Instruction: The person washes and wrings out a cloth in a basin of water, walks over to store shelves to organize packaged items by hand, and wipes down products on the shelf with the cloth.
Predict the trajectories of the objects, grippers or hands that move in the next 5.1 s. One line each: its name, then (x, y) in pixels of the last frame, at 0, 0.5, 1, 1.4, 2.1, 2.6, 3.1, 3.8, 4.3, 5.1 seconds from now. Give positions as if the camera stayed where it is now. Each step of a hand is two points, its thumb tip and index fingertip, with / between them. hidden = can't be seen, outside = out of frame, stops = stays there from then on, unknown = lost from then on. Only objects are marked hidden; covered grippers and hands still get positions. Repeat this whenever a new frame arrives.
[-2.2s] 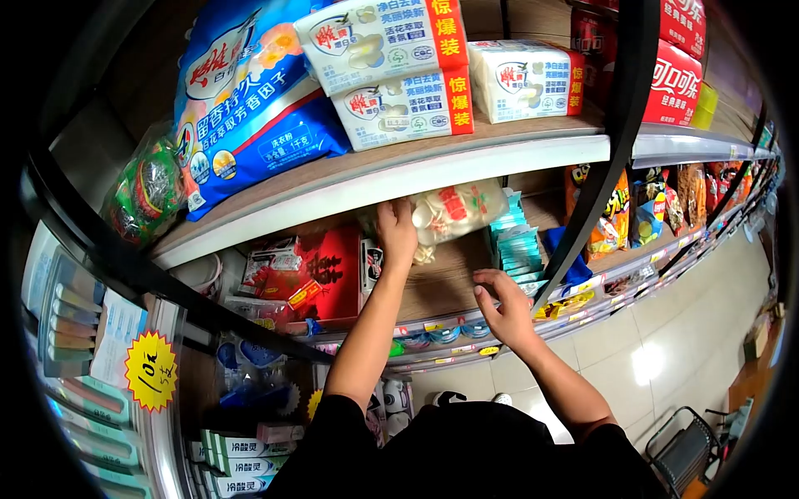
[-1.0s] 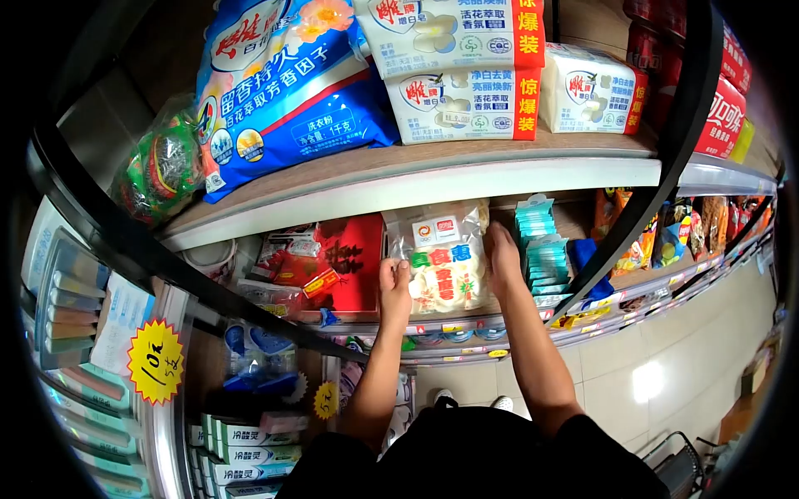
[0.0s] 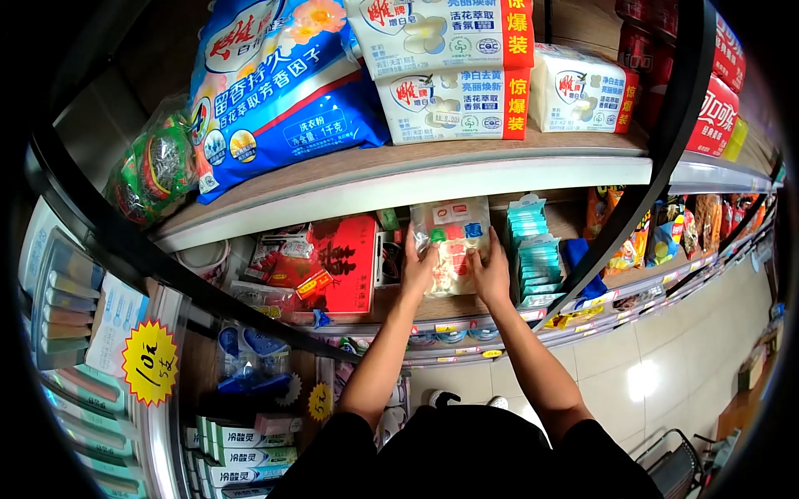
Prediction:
small black and white box: (390, 257) (390, 257) (390, 257) (390, 255) (391, 254) (431, 311) (448, 359) (472, 347) (480, 379) (482, 355)
blue cloth: (583, 268) (583, 268) (583, 268) (583, 268) (602, 283) (616, 294) (515, 355) (452, 405) (497, 346) (491, 396)
left hand: (436, 243)/(413, 223) (444, 260)/(413, 237) (429, 269)/(405, 247) (402, 280)/(384, 263) (404, 272)/(378, 259) (405, 339)/(435, 311) (415, 369)/(451, 355) (428, 372)/(465, 365) (448, 380)/(480, 366) (459, 379)/(467, 348)
right hand: (473, 252)/(494, 228) (476, 275)/(498, 249) (476, 284)/(492, 255) (526, 339)/(528, 336) (575, 278)/(579, 255) (626, 293)/(615, 284) (522, 371)/(524, 345) (472, 429)/(448, 421) (513, 385)/(496, 370) (513, 419)/(497, 413)

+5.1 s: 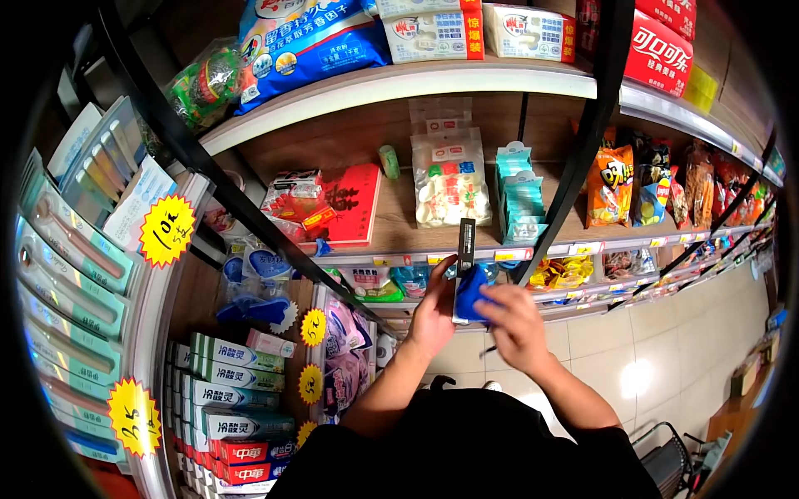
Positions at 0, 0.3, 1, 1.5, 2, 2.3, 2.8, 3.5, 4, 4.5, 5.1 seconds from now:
small black and white box: (466, 257) (473, 292) (456, 278) (463, 282) (466, 283) (471, 312) (460, 287) (466, 309) (461, 288) (459, 313) (465, 312)
blue cloth: (473, 293) (486, 243) (477, 313) (466, 314) (459, 322) (481, 274) (463, 330) (466, 257) (476, 344) (488, 296) (484, 275)
left hand: (443, 278)/(453, 254) (454, 295)/(460, 266) (445, 293)/(451, 267) (434, 283)/(466, 276) (440, 280)/(470, 279) (452, 290)/(481, 285) (447, 292)/(459, 268) (427, 283)/(465, 270) (465, 311)/(467, 272) (473, 339)/(465, 279) (471, 341)/(465, 282)
right hand: (496, 322)/(478, 304) (506, 279)/(487, 256) (495, 339)/(477, 325) (491, 336)/(469, 322) (481, 348)/(459, 336) (495, 307)/(478, 289) (483, 355)/(464, 345) (486, 293)/(468, 273) (506, 352)/(488, 350) (517, 316)/(491, 307) (513, 286)/(492, 271)

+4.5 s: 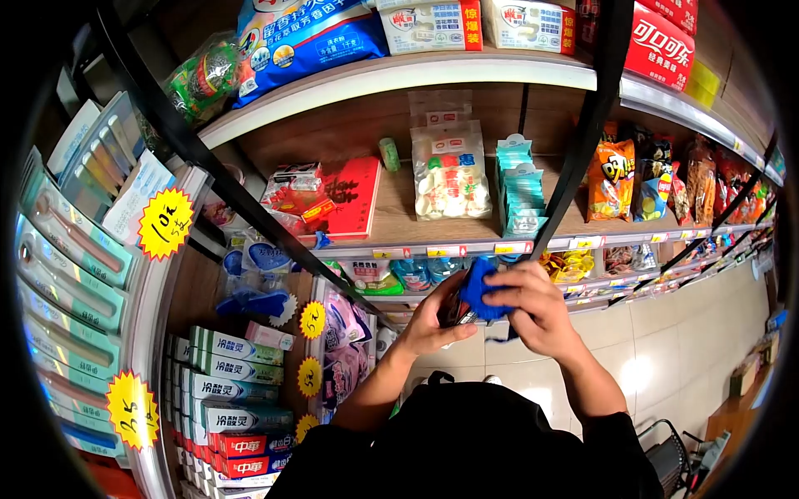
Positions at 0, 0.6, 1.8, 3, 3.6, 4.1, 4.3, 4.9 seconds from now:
small black and white box: (457, 306) (463, 304) (440, 272) (461, 232) (463, 258) (474, 249) (467, 240) (461, 232)
blue cloth: (486, 288) (481, 266) (486, 262) (508, 307) (500, 315) (465, 308) (449, 288) (456, 283)
left hand: (471, 332)/(463, 271) (469, 334)/(464, 274) (403, 270)/(441, 249) (460, 253)/(462, 216) (443, 259)/(477, 243) (454, 264)/(482, 277) (446, 241)/(471, 232) (442, 249)/(432, 219)
right hand: (515, 308)/(489, 299) (512, 278)/(490, 263) (500, 291)/(489, 265) (524, 316)/(513, 304) (507, 307)/(499, 298) (458, 281)/(456, 282) (450, 260)/(448, 269) (453, 253)/(453, 264)

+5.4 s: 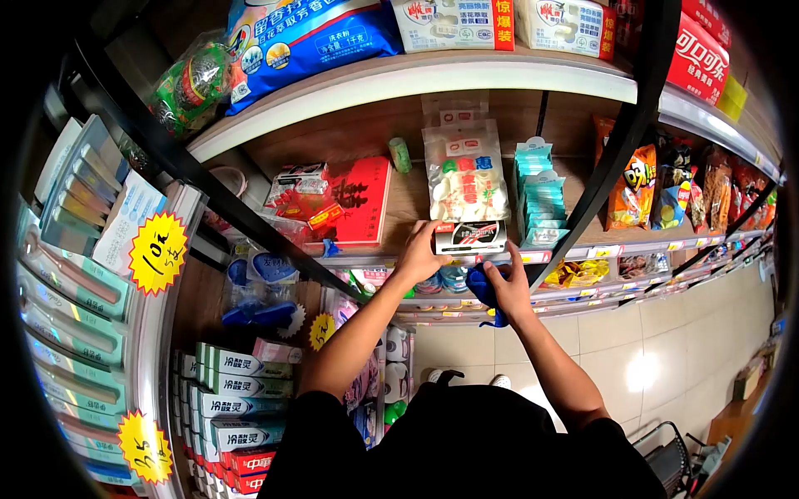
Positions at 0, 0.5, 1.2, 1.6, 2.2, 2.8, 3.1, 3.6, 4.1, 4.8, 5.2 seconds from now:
small black and white box: (469, 237) (475, 235) (478, 236) (434, 235) (403, 221) (403, 222) (412, 221) (417, 220) stops
blue cloth: (484, 287) (489, 286) (490, 284) (458, 298) (427, 267) (440, 280) (458, 289) (472, 310) (474, 313) (501, 323) (504, 308)
left hand: (447, 257)/(440, 219) (456, 256)/(444, 220) (458, 241)/(444, 225) (405, 243)/(397, 226) (377, 230)/(369, 218) (408, 241)/(384, 242) (418, 246)/(387, 236) (432, 244)/(408, 224) (440, 245)/(411, 224) (410, 155)/(385, 146) (415, 161)/(409, 156)
right hand: (486, 265)/(508, 243) (491, 261)/(511, 242) (494, 262)/(513, 242) (454, 277)/(474, 244) (423, 242)/(438, 220) (429, 252)/(434, 236) (452, 262)/(451, 252) (466, 284)/(464, 276) (468, 287)/(467, 281) (511, 308)/(497, 308) (510, 298)/(503, 288)

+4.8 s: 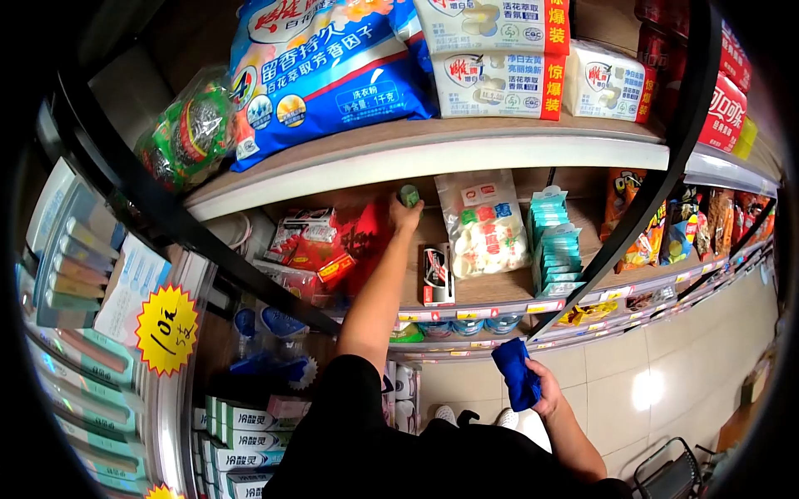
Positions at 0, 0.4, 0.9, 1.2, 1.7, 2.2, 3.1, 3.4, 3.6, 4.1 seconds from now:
blue cloth: (517, 373) (523, 363) (522, 311) (522, 369) (534, 351) (533, 347) (526, 360) (527, 337) (519, 367) (532, 339)
small green cylindrical container: (408, 196) (428, 220) (504, 342) (499, 330) (513, 357) (512, 371) (506, 351) (510, 360) (498, 338) (514, 363)
left hand: (422, 202)/(395, 191) (433, 217)/(426, 211) (492, 335)/(490, 306) (492, 331)/(493, 309) (498, 350)/(515, 323) (489, 352)/(503, 326) (489, 356)/(497, 327) (495, 360)/(505, 330) (491, 356)/(494, 327) (499, 364)/(501, 322)
right hand: (527, 358)/(513, 358) (530, 355)/(522, 343) (535, 335)/(534, 308) (534, 385)/(527, 374) (546, 375)/(542, 361) (545, 372)/(542, 355) (533, 381)/(533, 364) (539, 365)/(535, 342) (531, 386)/(526, 371) (542, 366)/(540, 344)

